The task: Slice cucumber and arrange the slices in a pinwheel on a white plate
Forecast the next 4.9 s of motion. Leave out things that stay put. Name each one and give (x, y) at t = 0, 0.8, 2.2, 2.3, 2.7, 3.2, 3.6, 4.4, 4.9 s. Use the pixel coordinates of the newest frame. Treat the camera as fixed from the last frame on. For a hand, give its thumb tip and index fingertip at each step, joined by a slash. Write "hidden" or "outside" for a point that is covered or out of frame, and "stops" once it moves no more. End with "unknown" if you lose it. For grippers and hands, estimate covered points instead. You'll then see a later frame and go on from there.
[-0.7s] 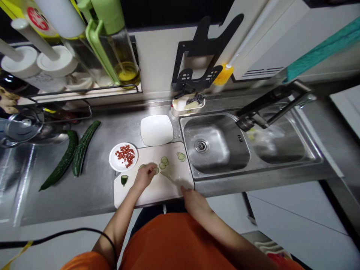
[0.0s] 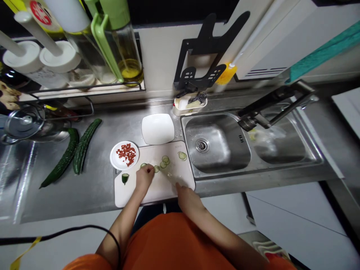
thin cucumber slice: (156, 169) (156, 169) (145, 166) stops
left hand: (152, 169)/(154, 171) (152, 169)/(154, 171) (141, 168)/(142, 168) (141, 167)/(142, 168) (142, 167)/(143, 165) (161, 165)/(163, 162) (161, 165)/(163, 164) (160, 166)/(162, 167) (155, 168)/(157, 169)

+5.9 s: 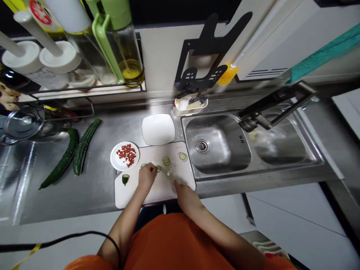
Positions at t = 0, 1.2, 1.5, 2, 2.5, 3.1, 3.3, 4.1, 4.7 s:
thin cucumber slice: (159, 169) (145, 166) stops
thin cucumber slice: (167, 162) (167, 162) (167, 162) (167, 162) (167, 162) (167, 162) (167, 162) (158, 167) (158, 167)
left hand: (154, 168)/(156, 171) (143, 167)/(143, 170) (140, 168)/(142, 167) (155, 164)/(155, 162) (165, 163)/(165, 159) (166, 163)/(167, 161) (165, 163)/(167, 162) (155, 167)/(157, 169) (154, 168)/(155, 170)
right hand: (183, 191)/(175, 186) (191, 198)/(181, 192) (191, 199)/(181, 191) (190, 198)/(181, 191) (190, 197)/(181, 191) (190, 196)/(182, 191) (190, 196)/(181, 190) (193, 200)/(183, 192) (183, 192)/(175, 187)

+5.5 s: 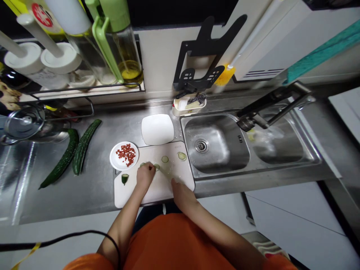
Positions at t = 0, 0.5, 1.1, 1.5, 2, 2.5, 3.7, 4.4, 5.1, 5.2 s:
thin cucumber slice: (157, 167) (157, 167) (144, 166) stops
thin cucumber slice: (165, 159) (165, 159) (165, 159) (165, 159) (165, 159) (165, 159) (156, 167) stops
left hand: (153, 167)/(154, 169) (155, 166)/(154, 168) (141, 166)/(141, 168) (141, 166)/(140, 164) (162, 161)/(162, 157) (163, 160)/(164, 159) (154, 168)/(155, 168) stops
right hand: (179, 187)/(174, 184) (188, 196)/(180, 190) (189, 197)/(181, 189) (189, 197)/(181, 188) (188, 196)/(180, 188) (189, 195)/(181, 189) (189, 195)/(180, 187) (181, 188)/(174, 182) (180, 190)/(174, 184) (183, 193)/(176, 186)

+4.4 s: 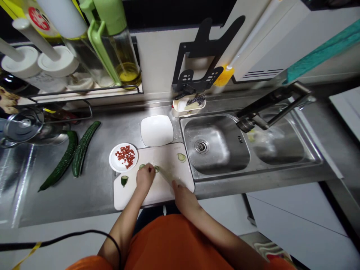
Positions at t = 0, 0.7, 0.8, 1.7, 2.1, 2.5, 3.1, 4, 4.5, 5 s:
kitchen knife with black handle: (169, 178) (169, 178) (170, 180) (172, 180) (173, 181) (184, 168) (186, 164) (185, 173) stops
thin cucumber slice: (156, 169) (156, 169) (156, 169) (144, 168) stops
left hand: (153, 169)/(153, 170) (153, 169)/(154, 170) (153, 169)/(153, 170) (140, 168)/(140, 170) (139, 169)/(140, 168) (139, 169)/(139, 166) (139, 169)/(139, 166) (143, 144)/(141, 142) (146, 140)/(144, 139) (146, 147)/(144, 142)
right hand: (180, 190)/(173, 184) (180, 192)/(173, 186) (182, 194)/(175, 188) (188, 197)/(179, 188) (188, 198)/(179, 191) (191, 192)/(184, 176) (185, 180)/(182, 169) (177, 144)/(177, 139) (173, 133)/(172, 132) (176, 141)/(174, 138)

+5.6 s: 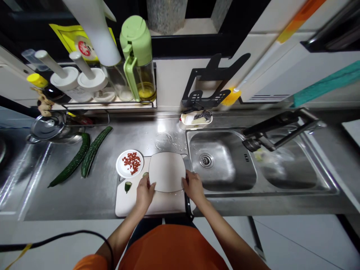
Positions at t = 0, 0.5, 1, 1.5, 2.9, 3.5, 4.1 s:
thin cucumber slice: (146, 175) (146, 175) (146, 175) (146, 176) (161, 182) (164, 182) (166, 169)
left hand: (153, 183)/(150, 175) (154, 184)/(150, 177) (145, 182)/(143, 176) (143, 179)/(144, 175) (159, 180)/(160, 180) (164, 181)/(164, 177) (163, 166)/(163, 166)
right hand: (185, 179)/(183, 174) (183, 179)/(185, 173) (183, 179)/(185, 175) (183, 180)/(185, 175) (165, 179)/(163, 181) (166, 184)/(164, 185) (171, 173)/(168, 172)

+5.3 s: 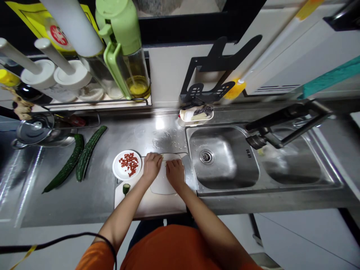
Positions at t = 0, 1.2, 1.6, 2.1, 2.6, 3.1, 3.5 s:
thin cucumber slice: (144, 177) (144, 177) (144, 177) (144, 177) (144, 177) (144, 178) (155, 182)
left hand: (161, 158)/(163, 157) (160, 170)/(165, 161) (160, 169)/(163, 161) (141, 181)/(141, 175) (141, 181)/(143, 177) (142, 182)/(142, 183) (151, 186)/(151, 184)
right hand: (168, 165)/(166, 165) (170, 173)/(165, 165) (170, 173)/(166, 165) (171, 178)/(167, 171) (171, 181)/(167, 174) (165, 182)/(161, 176) (158, 180)/(155, 179)

